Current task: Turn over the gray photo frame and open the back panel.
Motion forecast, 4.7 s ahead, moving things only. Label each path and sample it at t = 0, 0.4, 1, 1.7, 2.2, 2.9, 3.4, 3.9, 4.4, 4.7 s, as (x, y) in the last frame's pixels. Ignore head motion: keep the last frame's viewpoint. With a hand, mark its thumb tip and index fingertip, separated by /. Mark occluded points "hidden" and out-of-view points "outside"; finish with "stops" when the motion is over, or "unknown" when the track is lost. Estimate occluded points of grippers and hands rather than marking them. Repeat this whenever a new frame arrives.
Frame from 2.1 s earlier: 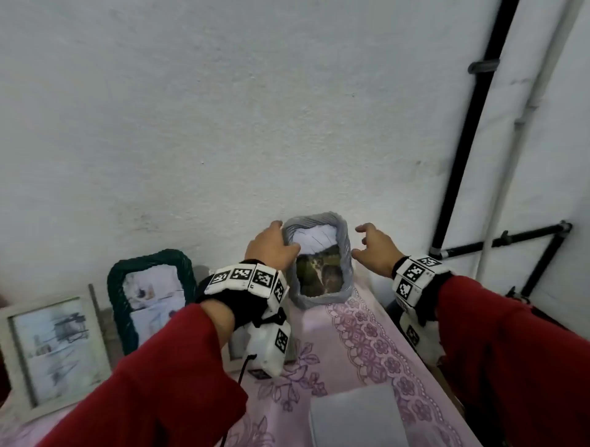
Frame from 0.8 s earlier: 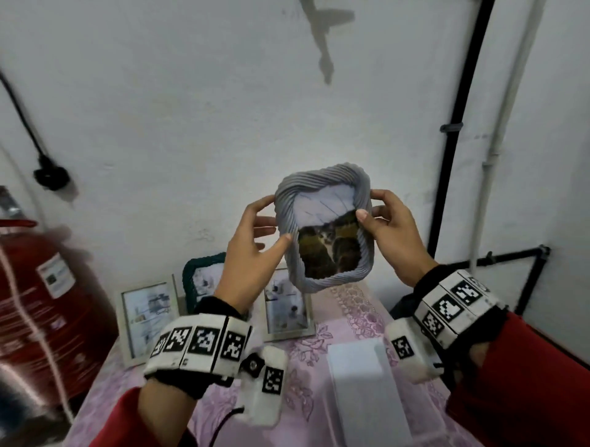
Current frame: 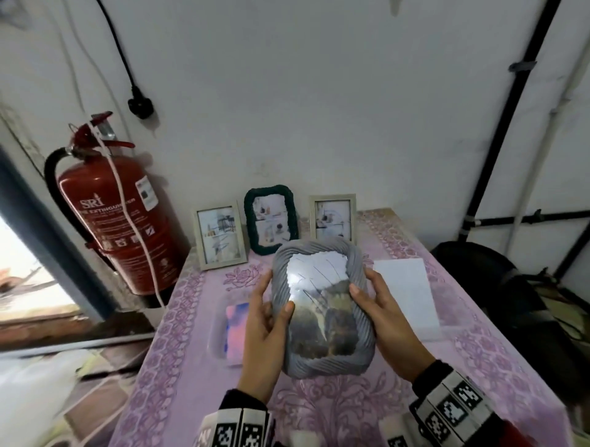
gray woven photo frame: (323, 307) (331, 343) (330, 318) (314, 309) (323, 323) (319, 339) stops
brown cardboard back panel: hidden hidden hidden (313, 312) (322, 325) (319, 339) stops
white-backed cat photo: (322, 305) (330, 340) (325, 302) hidden hidden hidden hidden hidden hidden hidden
clear tub with pink-blue cloth: (232, 330) (232, 330) (232, 330) (232, 330) (232, 330) (232, 330) (235, 327) (205, 334) (196, 336) (201, 333)
clear tub with white sheets: (415, 309) (415, 309) (415, 309) (415, 309) (415, 309) (415, 309) (414, 308) (439, 304) stops
left hand: (290, 306)/(275, 272) (308, 344)/(283, 307) (355, 333)/(333, 295) (294, 313)/(278, 289) (303, 346)/(283, 315) (305, 350)/(305, 335) (262, 337)/(269, 311) (226, 341)/(234, 314) (243, 328)/(237, 309) (281, 308)/(273, 295)
right hand: (352, 289)/(349, 268) (358, 322)/(356, 303) (360, 302)/(346, 287) (341, 324)/(347, 293) (352, 343)/(355, 303) (347, 350)/(338, 341) (376, 323)/(369, 297) (398, 319)/(386, 295) (386, 314)/(382, 293) (350, 311)/(345, 297)

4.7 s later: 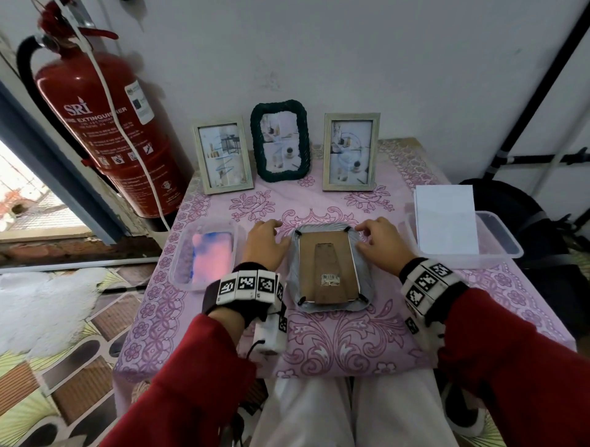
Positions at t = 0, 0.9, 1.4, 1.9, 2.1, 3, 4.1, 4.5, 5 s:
brown cardboard back panel: (328, 266) (328, 266) (328, 266) (328, 266) (328, 266) (328, 266) (329, 265) (315, 266) (309, 266)
left hand: (288, 235)/(280, 222) (299, 231)/(295, 231) (294, 233)/(293, 231) (308, 288)/(289, 266) (310, 300)/(294, 273) (302, 292)/(294, 276) (329, 282)/(315, 276) (311, 279)/(295, 263) (328, 284)/(311, 249)
right hand: (361, 242)/(357, 229) (345, 230)/(350, 228) (350, 231)/(350, 229) (358, 282)/(368, 262) (359, 298)/(361, 270) (366, 288)/(362, 268) (360, 279)/(359, 257) (362, 279)/(354, 263) (362, 279)/(354, 264)

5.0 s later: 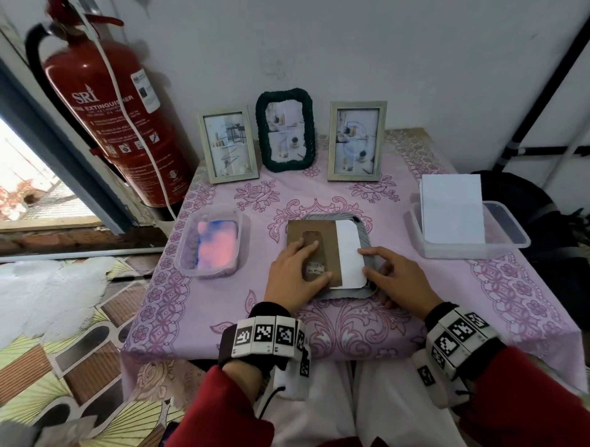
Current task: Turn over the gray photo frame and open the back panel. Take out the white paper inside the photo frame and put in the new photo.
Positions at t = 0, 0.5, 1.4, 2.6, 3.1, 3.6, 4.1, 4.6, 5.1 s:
brown cardboard back panel: (313, 253) (283, 248) (259, 254) stops
white-backed cat photo: (349, 253) (349, 253) (349, 253) (349, 253) (349, 253) (341, 252) (340, 251) (325, 246) (312, 239)
clear tub with pink-blue cloth: (211, 242) (211, 242) (203, 242) (193, 248) stops
left hand: (331, 271)/(315, 237) (295, 266)/(282, 241) (271, 273)/(260, 254) (220, 256)/(219, 233) (253, 245)/(243, 231) (317, 258)/(305, 251) (310, 257)/(302, 255) (297, 253)/(292, 251) (286, 246)/(282, 244)

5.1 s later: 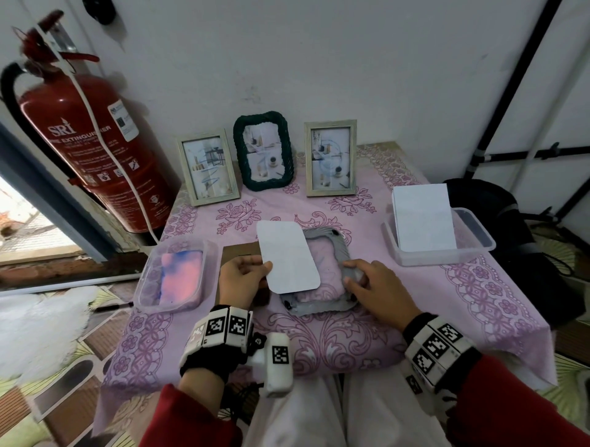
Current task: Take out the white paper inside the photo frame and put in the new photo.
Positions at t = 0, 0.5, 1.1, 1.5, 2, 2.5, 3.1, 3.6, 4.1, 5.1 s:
white-backed cat photo: (288, 256) (330, 246) (389, 255) (401, 261) (382, 242) stops
white-backed rounded photo: hidden hidden hidden hidden hidden (427, 216) (426, 164) (369, 162) (323, 211) (313, 251)
left hand: (268, 264)/(264, 262) (307, 255)/(301, 250) (370, 262)/(362, 253) (383, 266)/(379, 260) (381, 211)/(379, 208) (394, 201)/(392, 202) (391, 164)/(391, 163) (339, 174)/(338, 166) (300, 237)/(293, 220) (296, 264)/(286, 244)
right hand: (349, 276)/(343, 262) (402, 252)/(400, 232) (428, 256)/(416, 254) (420, 259)/(410, 255) (463, 195)/(453, 187) (456, 178)/(449, 180) (456, 144)/(453, 141) (402, 138)/(405, 122) (347, 213)/(350, 195) (338, 262)/(336, 240)

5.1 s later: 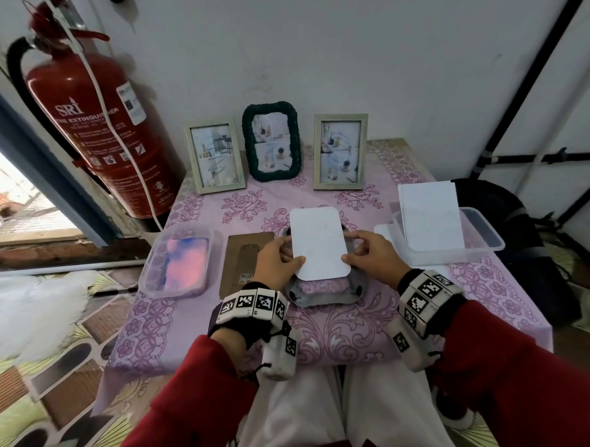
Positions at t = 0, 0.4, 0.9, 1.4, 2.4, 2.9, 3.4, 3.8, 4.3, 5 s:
brown cardboard back panel: (244, 264) (244, 264) (244, 264) (244, 264) (244, 264) (244, 264) (244, 264) (251, 261) (253, 262) (268, 231)
white-backed rounded photo: (319, 243) (321, 246) (321, 255) (322, 259) stops
left hand: (302, 256)/(292, 236) (301, 253)/(294, 241) (299, 257)/(295, 259) (299, 261)/(291, 266) (301, 261)/(295, 261) (301, 261)/(294, 260) (299, 260)/(293, 253) (260, 262)/(242, 259) (266, 264)/(231, 255) (245, 219)/(239, 204)
right hand: (344, 255)/(342, 234) (345, 257)/(342, 237) (343, 259)/(342, 245) (344, 264)/(345, 252) (345, 269)/(347, 255) (346, 268)/(346, 252) (346, 266)/(345, 251) stops

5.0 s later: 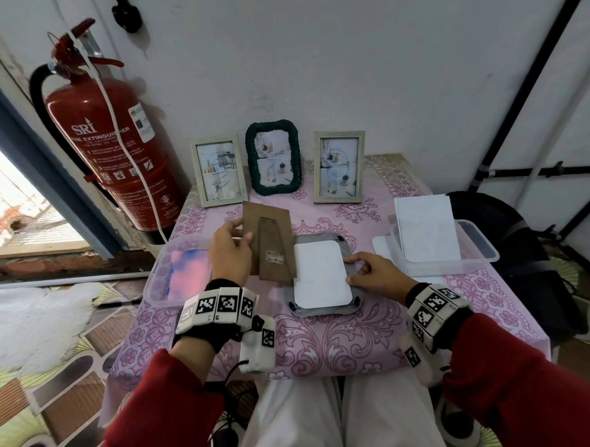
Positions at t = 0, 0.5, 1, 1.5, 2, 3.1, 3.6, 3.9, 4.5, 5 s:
brown cardboard back panel: (268, 242) (318, 266) (321, 270) (320, 273) (316, 276) stops
left hand: (246, 231)/(241, 217) (297, 259)/(289, 248) (301, 264)/(292, 252) (302, 271)/(289, 261) (294, 275)/(285, 264) (296, 270)/(279, 250) (295, 269)/(282, 252) (296, 268)/(282, 248) (295, 267)/(285, 247) (287, 278)/(276, 275)
right hand: (348, 276)/(344, 259) (348, 271)/(344, 259) (345, 275)/(344, 260) (343, 276)/(342, 258) (342, 276)/(342, 262) (334, 260)/(338, 244) (335, 259)/(334, 242) (334, 259)/(334, 241) (335, 259)/(334, 242) (344, 278)/(346, 281)

